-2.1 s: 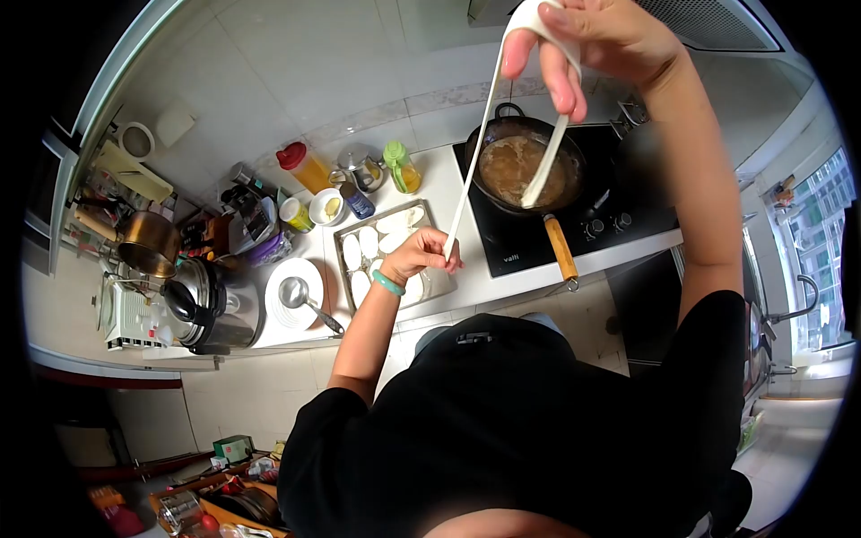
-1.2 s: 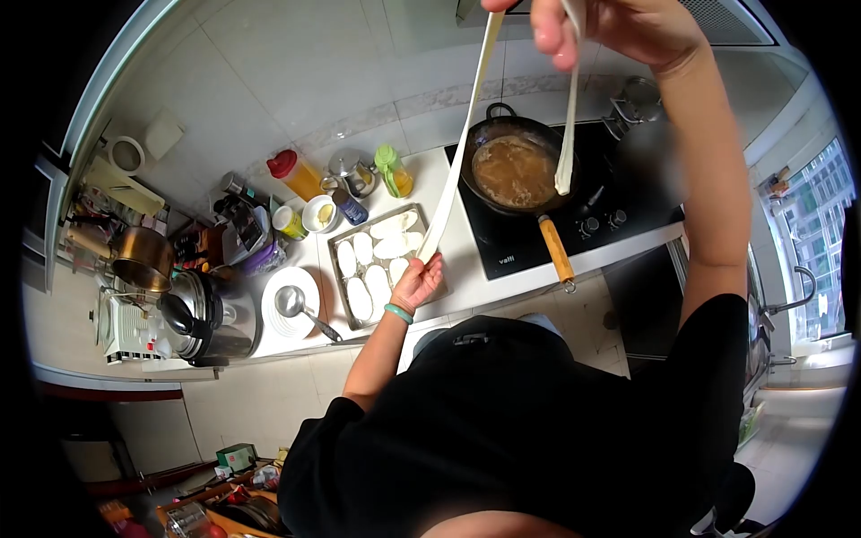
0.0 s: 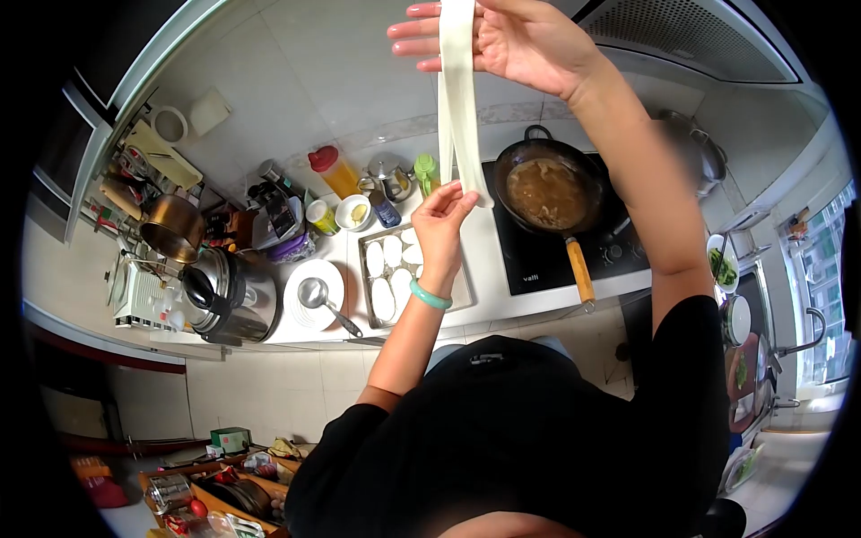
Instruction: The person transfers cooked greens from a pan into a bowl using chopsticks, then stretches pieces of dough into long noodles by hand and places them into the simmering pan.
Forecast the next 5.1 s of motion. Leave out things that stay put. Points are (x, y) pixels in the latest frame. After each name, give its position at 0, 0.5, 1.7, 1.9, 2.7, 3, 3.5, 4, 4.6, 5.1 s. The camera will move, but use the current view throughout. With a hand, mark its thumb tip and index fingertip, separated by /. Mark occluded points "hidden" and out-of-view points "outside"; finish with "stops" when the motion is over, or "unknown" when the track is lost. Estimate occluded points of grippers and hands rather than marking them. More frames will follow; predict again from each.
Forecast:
white dough strip: (457, 34) (450, 40) (589, 64) (607, 82) (580, 110) (546, 136) (545, 144) (602, 147) (639, 155) (618, 155)
left hand: (475, 198)/(465, 184) (437, 235)/(430, 219) (414, 171)/(423, 163) (452, 169)/(458, 163) (467, 166)/(468, 161) (443, 151)/(442, 145) (510, 50)/(505, 48) (591, 33)/(579, 32) (657, 69)/(654, 69) (626, 96)/(621, 92)
right hand: outside/(414, 10) outside (620, 19)/(577, 16) (633, 46)/(597, 38) (595, 85)/(572, 77) (561, 104)/(540, 108) (544, 132)/(518, 149) (549, 156)/(546, 197) (641, 137)/(626, 176) (684, 207)/(662, 231)

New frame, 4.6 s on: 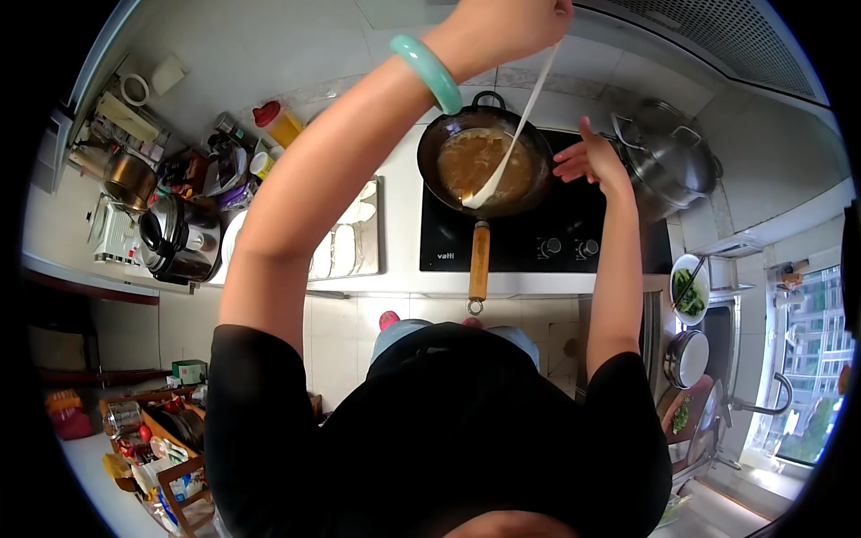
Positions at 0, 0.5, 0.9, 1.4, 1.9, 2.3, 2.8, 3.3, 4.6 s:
white dough strip: (519, 130) (545, 133) (515, 124) (457, 137) (466, 161) hidden hidden hidden hidden
left hand: (561, 8)/(561, 10) (567, 61)/(564, 56) (511, 77)/(512, 73) (452, 114)/(447, 118) (455, 157)/(454, 158) (487, 147)/(472, 149) (295, 228)/(298, 231) (345, 270)/(344, 268) (321, 246)/(321, 247)
right hand: (585, 115)/(561, 160) (633, 215)/(600, 237) (620, 261)/(590, 278) (594, 263)/(572, 281) (577, 260)/(560, 277) (574, 260)/(560, 274) (402, 234)/(394, 239) (365, 251)/(366, 248) (347, 256)/(353, 259)

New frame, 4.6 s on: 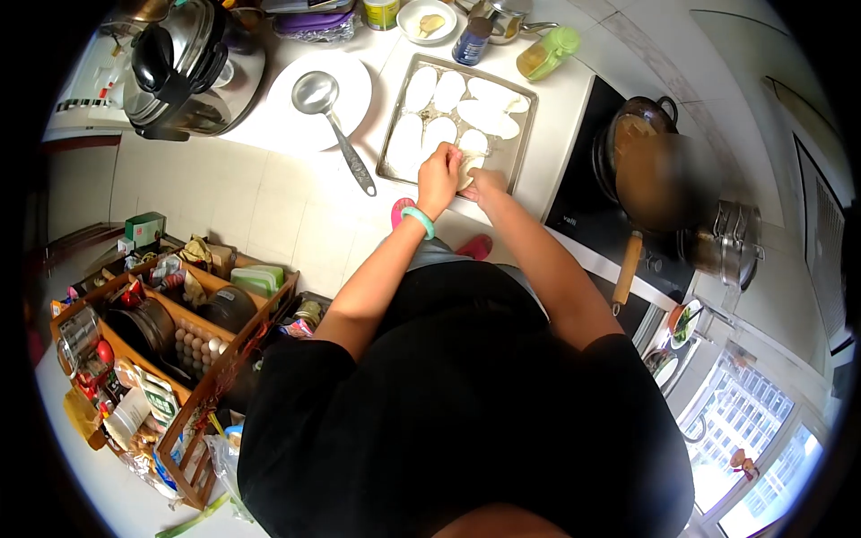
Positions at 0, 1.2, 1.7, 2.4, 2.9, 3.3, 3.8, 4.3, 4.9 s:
white dough piece: (471, 153) (544, 193) (572, 171) (598, 185) (701, 189) (605, 183) (606, 178) (615, 149) (596, 185)
left hand: (460, 155)/(457, 154) (477, 175)/(481, 169) (513, 180)/(515, 186) (642, 157)/(679, 150) (743, 183)/(752, 189) (586, 132)/(604, 170) (644, 131)/(638, 144) (671, 104)/(666, 113) (598, 160)/(606, 192)
right hand: (466, 168)/(467, 173) (557, 200)/(547, 189) (600, 189)/(582, 166) (602, 245)/(592, 229) (693, 234)/(683, 189) (629, 169)/(608, 163) (608, 176)/(591, 168) (602, 185)/(584, 171) (645, 167)/(624, 139)

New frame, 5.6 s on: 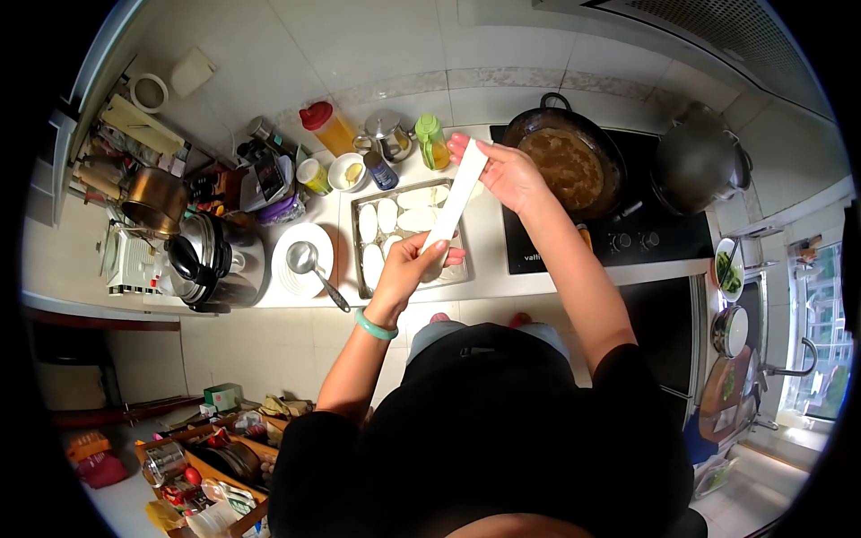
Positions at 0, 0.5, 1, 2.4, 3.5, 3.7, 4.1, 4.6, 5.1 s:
white dough piece: (456, 199) (463, 189) (483, 190) (526, 181) (501, 175) (510, 193) (532, 190) (581, 187) (598, 154)
left hand: (446, 245)/(454, 241) (407, 261)/(415, 257) (364, 272)/(378, 253) (327, 204)/(324, 199) (256, 168)/(259, 165) (258, 174)/(259, 170) (258, 169)/(259, 161) (325, 100)/(327, 90) (501, 52)/(497, 47)
right hand: (480, 140)/(461, 140) (547, 107)/(525, 104) (603, 124)/(575, 116) (689, 144)/(669, 135) (702, 173)/(701, 164) (714, 180)/(708, 170) (725, 176)/(720, 166) (737, 124)/(732, 112) (687, 63)/(686, 55)

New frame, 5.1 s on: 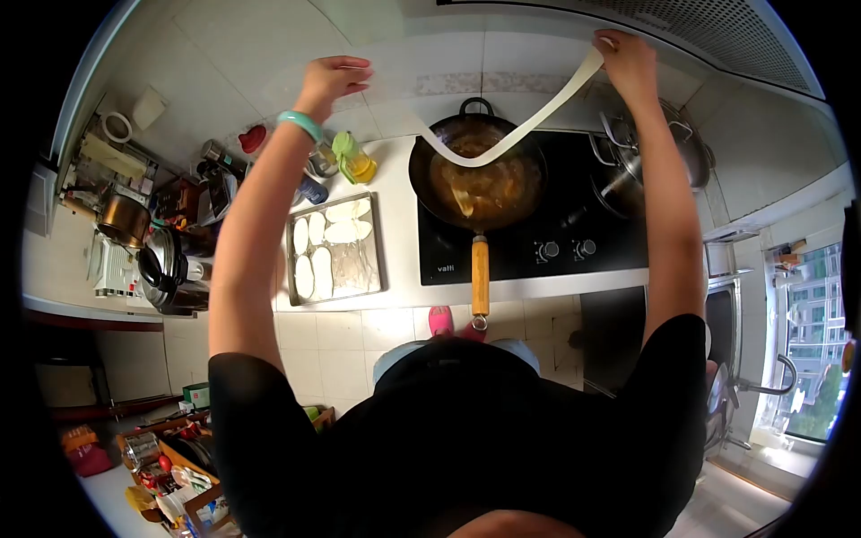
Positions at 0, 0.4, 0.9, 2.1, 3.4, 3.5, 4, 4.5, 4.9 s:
left hand: (367, 72)/(368, 67) (436, 71)/(435, 66) (416, 62)/(419, 56) (488, 124)/(493, 115) (297, 259)/(295, 251) (314, 281)/(310, 276) (367, 284)/(363, 286) (319, 237)/(322, 237) (298, 230)/(303, 224)
right hand: (594, 41)/(595, 33) (552, 62)/(557, 60) (537, 61)/(542, 58) (498, 177)/(499, 170) (458, 208)/(452, 190) (431, 241)/(426, 222) (373, 286)/(377, 276) (339, 283)/(338, 278) (326, 252)/(331, 255)

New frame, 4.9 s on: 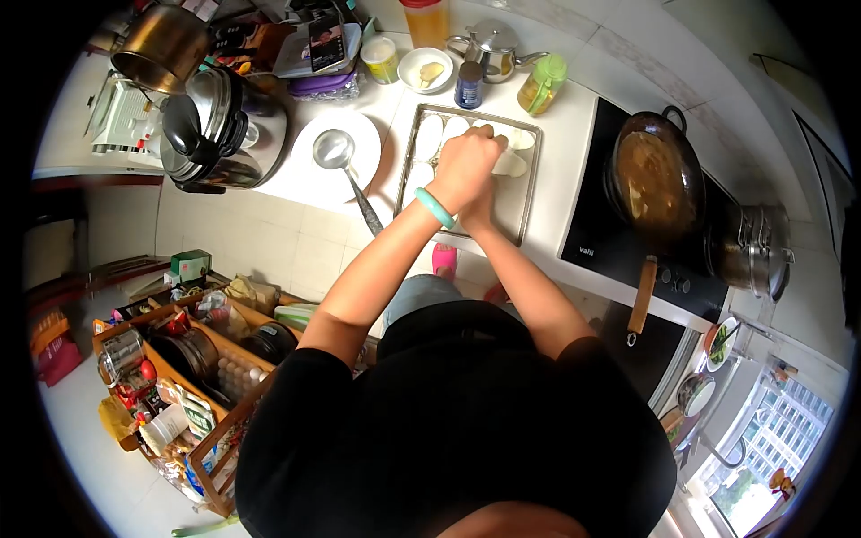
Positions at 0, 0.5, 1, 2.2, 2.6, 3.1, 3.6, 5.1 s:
white dough piece: (444, 187) (445, 184) (445, 185) (568, 192) (554, 219) (605, 191) (556, 151) (561, 122)
left hand: (488, 154)/(497, 148) (507, 170)/(513, 163) (505, 162)/(510, 154) (542, 229)/(550, 218) (494, 237)/(499, 224) (621, 179)/(626, 152) (552, 108)/(546, 102) (604, 41)/(604, 56)
right hand: (463, 174)/(464, 178) (461, 177)/(463, 181) (457, 175)/(459, 178) (599, 179)/(594, 166) (628, 215)/(621, 205) (546, 229)/(554, 181) (574, 163)/(544, 147) (540, 179)/(525, 166)

